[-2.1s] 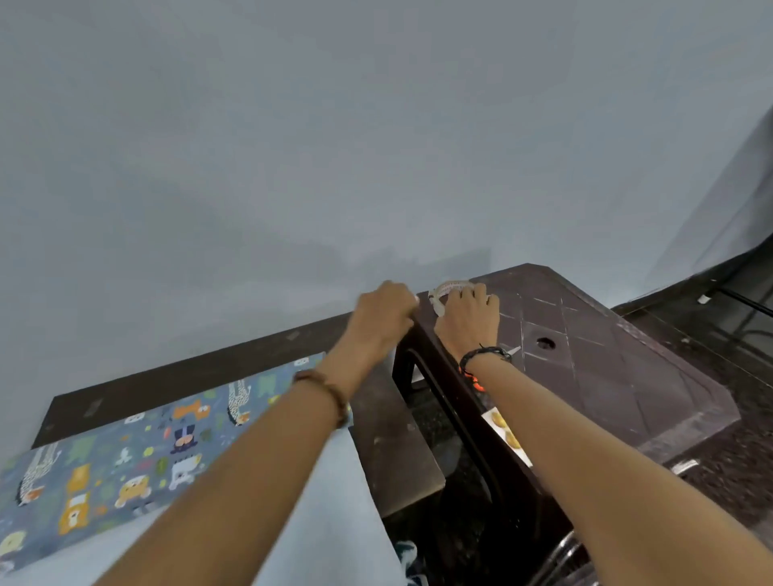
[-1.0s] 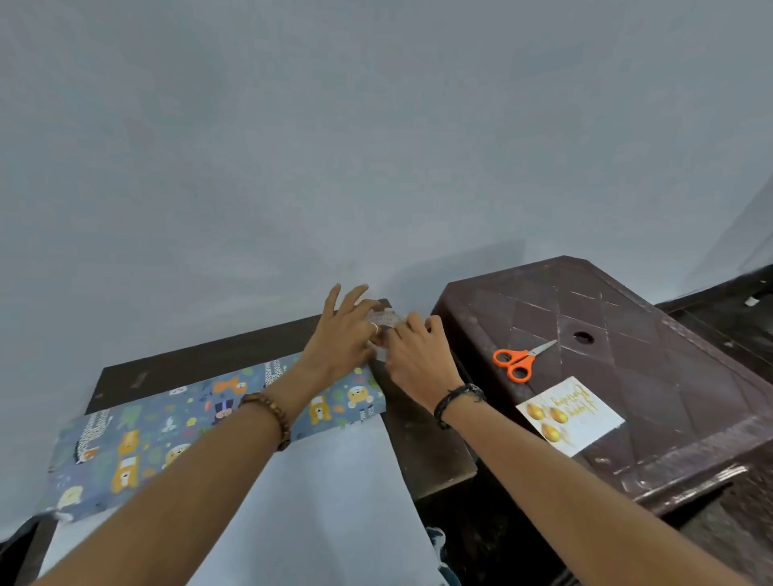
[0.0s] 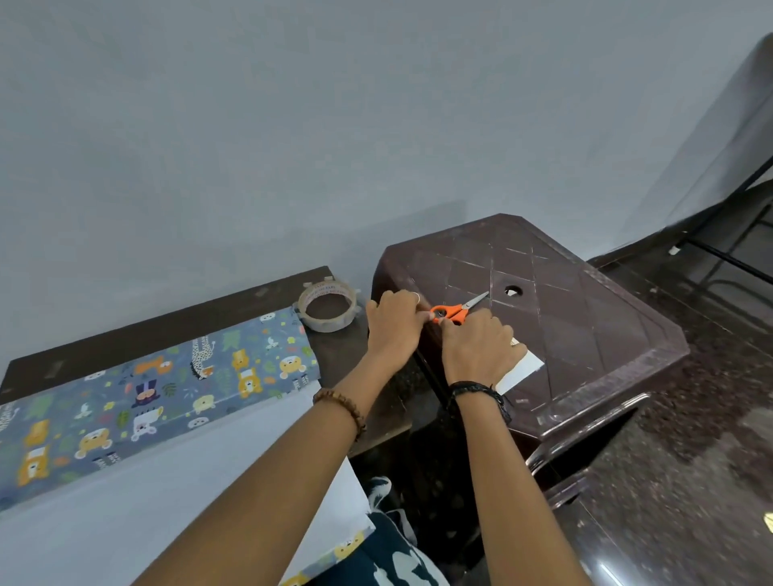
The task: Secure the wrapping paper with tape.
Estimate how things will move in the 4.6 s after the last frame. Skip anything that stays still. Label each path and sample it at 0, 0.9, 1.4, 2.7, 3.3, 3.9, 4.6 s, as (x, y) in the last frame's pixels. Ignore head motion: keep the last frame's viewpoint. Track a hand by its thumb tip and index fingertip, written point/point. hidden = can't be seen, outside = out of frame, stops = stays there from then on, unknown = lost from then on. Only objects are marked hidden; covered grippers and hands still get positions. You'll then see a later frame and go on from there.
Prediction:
orange-handled scissors: (457, 311) (360, 314) (350, 378) (332, 388) stops
box in blue animal-print wrapping paper: (147, 405) (147, 405) (147, 405) (147, 405) (147, 405) (159, 390) (157, 394)
left hand: (428, 303)/(430, 307) (353, 334)/(357, 330) (344, 408)/(344, 399) (214, 485)/(233, 447) (212, 484)/(231, 444) (168, 411)/(157, 356) (171, 425)/(153, 380)
right hand: (453, 313)/(476, 322) (373, 342)/(386, 328) (374, 397)/(371, 380) (174, 421)/(144, 390) (173, 419)/(139, 388) (161, 429)/(155, 361) (333, 323)/(321, 302)

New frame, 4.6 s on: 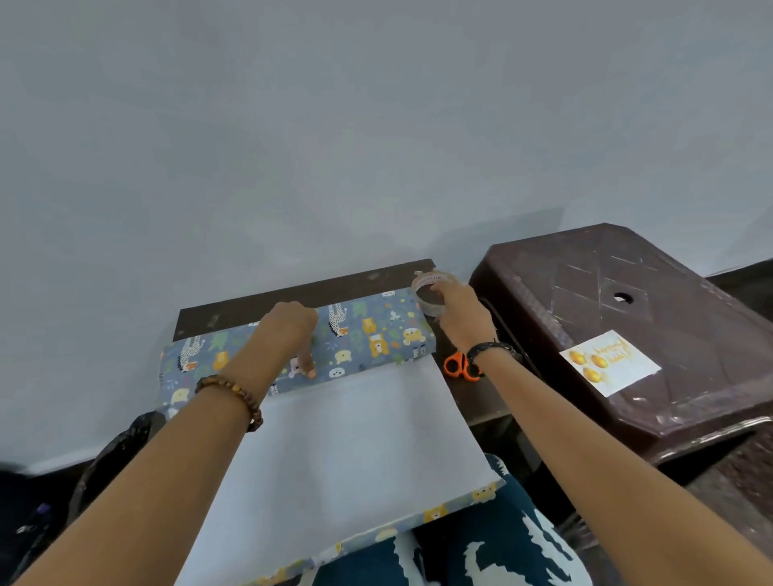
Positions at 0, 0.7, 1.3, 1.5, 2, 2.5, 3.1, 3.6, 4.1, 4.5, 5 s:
box in blue animal-print wrapping paper: (302, 348) (303, 345) (300, 346) (301, 348) (302, 348) (297, 349) (292, 350) (292, 353) (294, 352) (295, 351) (291, 375)
left hand: (317, 374)/(299, 336) (317, 374)/(298, 336) (317, 374)/(297, 335) (318, 374)/(298, 335) (315, 368)/(304, 339) (312, 374)/(305, 339) (312, 374)/(303, 339) (326, 373)/(305, 344) (325, 380)/(305, 348) (329, 386)/(312, 345) (358, 559)/(343, 515)
right hand: (445, 308)/(433, 289) (434, 297)/(439, 302) (446, 325)/(444, 325) (433, 317)/(441, 320) (387, 310)/(384, 307) (334, 374)/(335, 377) (331, 364)/(337, 365) (325, 367)/(336, 338) (325, 364)/(328, 334) (346, 333)/(338, 332) (363, 465)/(344, 453)

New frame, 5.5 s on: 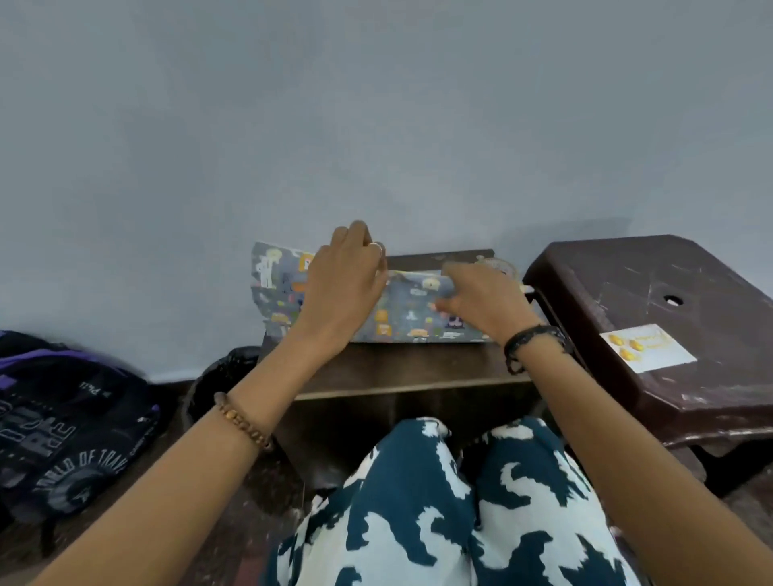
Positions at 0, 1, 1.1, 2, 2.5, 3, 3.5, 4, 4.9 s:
box in blue animal-print wrapping paper: (389, 302) (383, 305) (385, 308) (367, 314) (374, 315) (369, 313) (372, 316) (374, 318) (371, 323)
left hand: (378, 261)/(376, 260) (398, 299)/(375, 283) (391, 301)/(361, 284) (388, 288)/(373, 268) (405, 348)/(405, 301) (370, 275)/(404, 262) (402, 317)/(413, 306) (414, 320)/(424, 299) (423, 344)/(423, 343)
right hand: (437, 296)/(446, 283) (412, 284)/(421, 282) (414, 290)/(422, 288) (363, 329)/(372, 320) (405, 372)/(389, 346) (385, 340)/(367, 317) (394, 347)/(396, 319) (428, 348)/(428, 331) (433, 330)/(420, 341)

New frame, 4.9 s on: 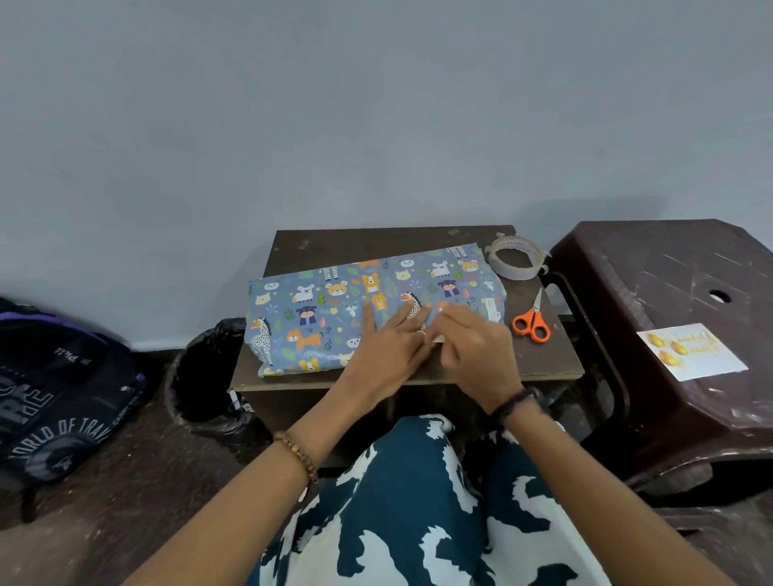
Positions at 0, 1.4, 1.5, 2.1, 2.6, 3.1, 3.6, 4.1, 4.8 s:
left hand: (435, 338)/(433, 334) (308, 287)/(285, 256) (347, 279)/(338, 249) (356, 280)/(353, 254) (356, 280)/(353, 254) (397, 271)/(387, 241) (407, 285)/(395, 256) (398, 294)/(383, 254) (368, 291)/(352, 263)
right hand: (450, 325)/(434, 336) (388, 284)/(417, 247) (388, 283)/(417, 247) (380, 277)/(397, 250) (447, 262)/(486, 253) (465, 260)/(481, 258) (470, 261)/(482, 255) (376, 266)/(370, 256) (423, 266)/(445, 244)

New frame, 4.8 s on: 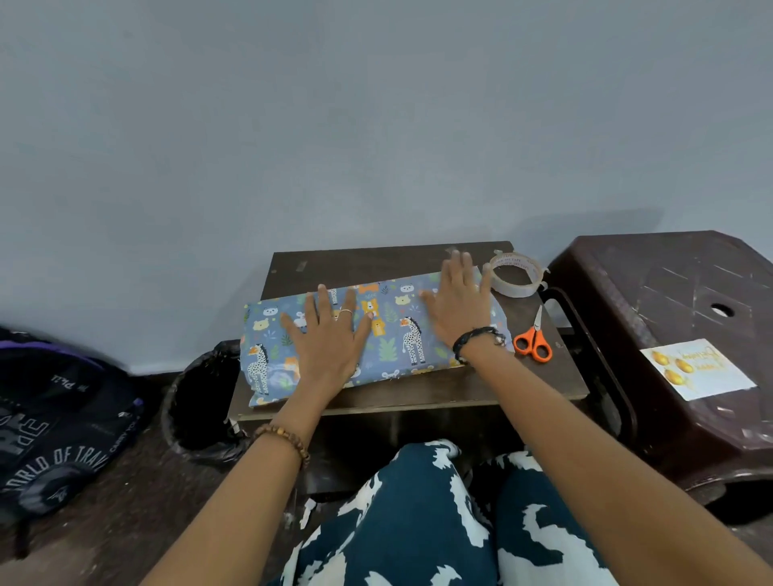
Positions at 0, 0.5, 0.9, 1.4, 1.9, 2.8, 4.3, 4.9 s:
box in blue animal-print wrapping paper: (376, 332) (374, 333) (374, 327) (374, 327) (380, 313) (376, 303) (377, 315) (372, 330)
left hand: (366, 314)/(349, 285) (364, 311)/(355, 283) (366, 303)/(355, 278) (390, 372)/(369, 333) (346, 359)/(385, 305) (371, 316)/(384, 281) (353, 297)/(370, 272) (357, 327)/(370, 302)
right hand: (421, 286)/(442, 263) (443, 312)/(457, 286) (397, 361)/(402, 293) (421, 356)/(408, 323) (420, 356)/(413, 309) (412, 332)/(393, 277) (404, 282)/(419, 282) (411, 287)/(412, 292)

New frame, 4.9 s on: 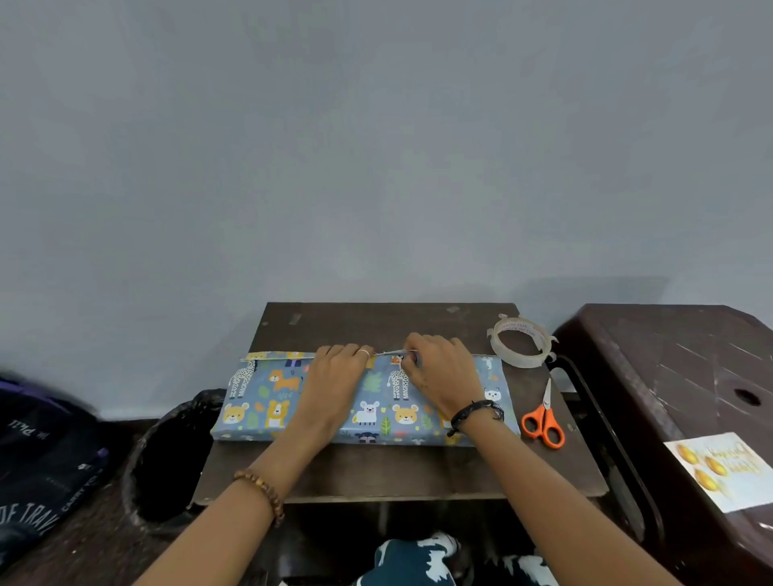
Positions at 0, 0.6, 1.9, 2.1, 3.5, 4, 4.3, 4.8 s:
left hand: (350, 392)/(365, 365) (340, 378)/(349, 365) (363, 379)/(352, 343) (347, 376)/(332, 340) (379, 380)/(377, 346) (377, 380)/(375, 345) (360, 373)/(344, 341) (319, 371)/(289, 333)
right hand: (410, 351)/(411, 357) (353, 407)/(350, 399) (393, 371)/(384, 349) (397, 370)/(386, 354) (392, 383)/(400, 350) (387, 379)/(386, 348) (393, 380)/(424, 345) (391, 382)/(424, 346)

